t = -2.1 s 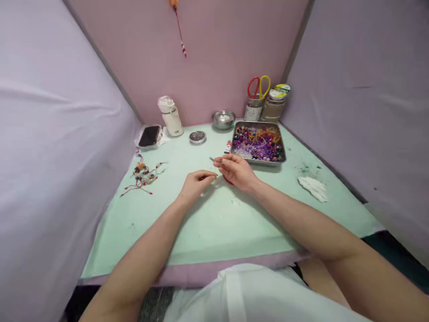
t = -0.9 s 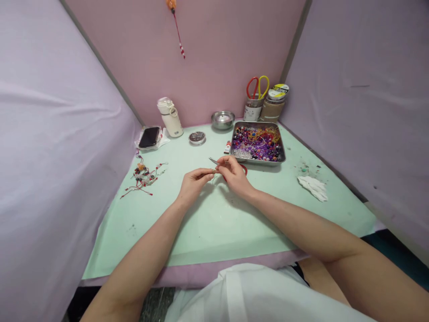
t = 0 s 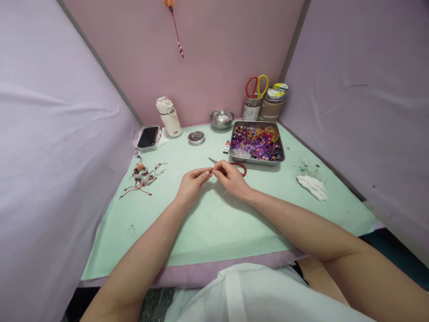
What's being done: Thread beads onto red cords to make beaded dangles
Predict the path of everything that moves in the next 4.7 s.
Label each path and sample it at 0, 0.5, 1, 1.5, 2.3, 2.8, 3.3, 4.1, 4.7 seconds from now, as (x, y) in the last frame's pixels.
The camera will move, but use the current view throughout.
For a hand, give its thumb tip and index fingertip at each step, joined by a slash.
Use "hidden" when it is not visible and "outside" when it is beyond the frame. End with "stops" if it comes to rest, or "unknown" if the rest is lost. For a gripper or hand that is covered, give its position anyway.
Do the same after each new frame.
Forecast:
left hand: (212, 172)/(213, 169) (209, 170)/(208, 167) (205, 168)/(206, 167) (209, 176)/(211, 175) (206, 173)/(208, 171) (208, 173)/(210, 174) (210, 175)/(209, 177) (206, 174)/(207, 175) (210, 175)/(211, 176)

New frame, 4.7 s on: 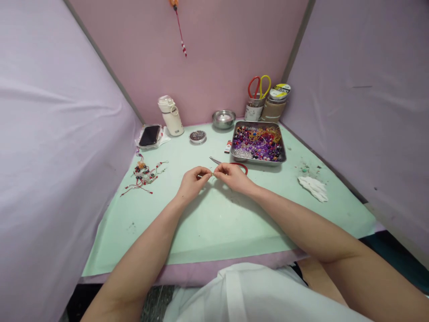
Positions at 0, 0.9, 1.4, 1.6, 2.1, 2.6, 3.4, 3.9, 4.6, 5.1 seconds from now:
thin cord with small beads: (212, 174) (213, 175) (213, 176) (212, 174) (212, 173) (216, 174) (212, 175) (207, 179) (204, 184) (207, 176)
right hand: (214, 173)/(215, 175) (212, 176)/(216, 176) (213, 178)/(217, 174) (212, 175)/(217, 172) (216, 171)/(216, 173) (215, 170)/(215, 172) (217, 173)/(214, 170) (210, 181)/(207, 178) (206, 196)/(205, 200) (209, 180)/(213, 184)

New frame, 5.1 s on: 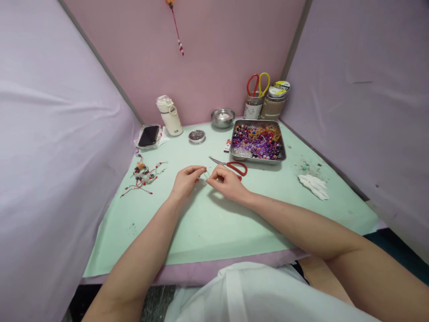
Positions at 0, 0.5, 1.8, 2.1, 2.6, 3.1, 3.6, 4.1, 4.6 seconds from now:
thin cord with small beads: (206, 175) (207, 174) (210, 174) (212, 174) (216, 174) (217, 174) (217, 174) (214, 173) (214, 171)
left hand: (206, 168)/(205, 169) (207, 169)/(208, 168) (209, 171)/(211, 171) (211, 173)/(213, 172) (214, 174)/(216, 175) (215, 175)/(216, 174) (216, 177)/(218, 175) (213, 172)/(214, 171) (213, 172)/(214, 170)
right hand: (209, 180)/(213, 183) (211, 177)/(213, 181) (209, 172)/(214, 176) (211, 169)/(217, 175) (218, 162)/(218, 163) (225, 155)/(226, 156) (215, 166)/(216, 166) (218, 163)/(218, 163) (215, 169)/(216, 167)

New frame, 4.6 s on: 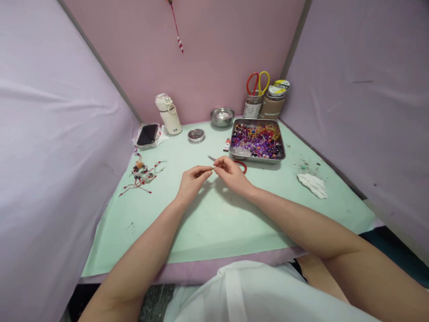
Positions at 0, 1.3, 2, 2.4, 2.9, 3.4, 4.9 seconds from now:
right hand: (215, 168)/(215, 166) (213, 171)/(214, 174) (214, 171)/(211, 166) (214, 170)/(215, 173) (214, 171)/(217, 174) (220, 160)/(224, 163) (215, 172)/(212, 175)

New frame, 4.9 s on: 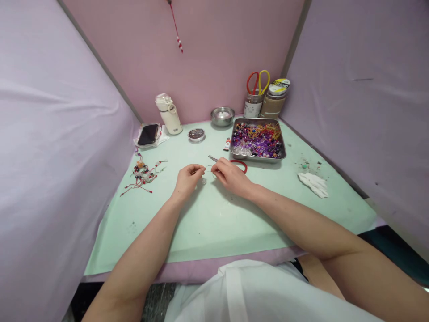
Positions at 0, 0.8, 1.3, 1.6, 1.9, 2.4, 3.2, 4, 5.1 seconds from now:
right hand: (215, 172)/(212, 175) (212, 170)/(213, 173) (210, 172)/(213, 175) (210, 173)/(213, 176) (210, 173)/(213, 177) (212, 168)/(212, 171) (214, 168)/(215, 171) (214, 171)/(215, 174) (209, 177)/(207, 174)

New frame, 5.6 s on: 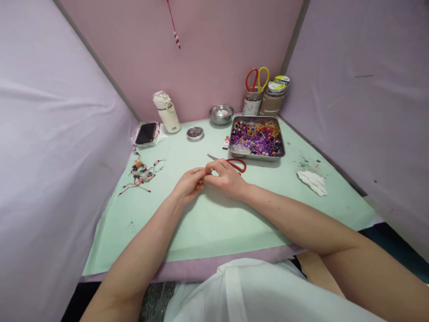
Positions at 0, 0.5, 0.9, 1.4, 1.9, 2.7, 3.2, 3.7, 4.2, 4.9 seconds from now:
thin cord with small beads: (204, 177) (200, 182) (206, 171) (207, 170) (208, 170) (211, 172) (215, 172) (216, 173) (216, 171) (213, 171)
left hand: (211, 171)/(209, 174) (210, 171)/(210, 170) (206, 166)/(205, 166) (205, 166)/(205, 166) (206, 167)/(206, 166) (210, 170)/(212, 170) (214, 172)/(215, 172) (214, 172)/(215, 172) (214, 174)/(217, 174) (214, 172)/(213, 169)
right hand: (209, 177)/(206, 174) (204, 189)/(203, 193) (208, 176)/(209, 180) (210, 173)/(213, 177) (211, 173)/(213, 178) (211, 166)/(210, 167) (215, 161)/(215, 161) (220, 154)/(223, 154) (215, 164)/(217, 163) (214, 163)/(214, 167)

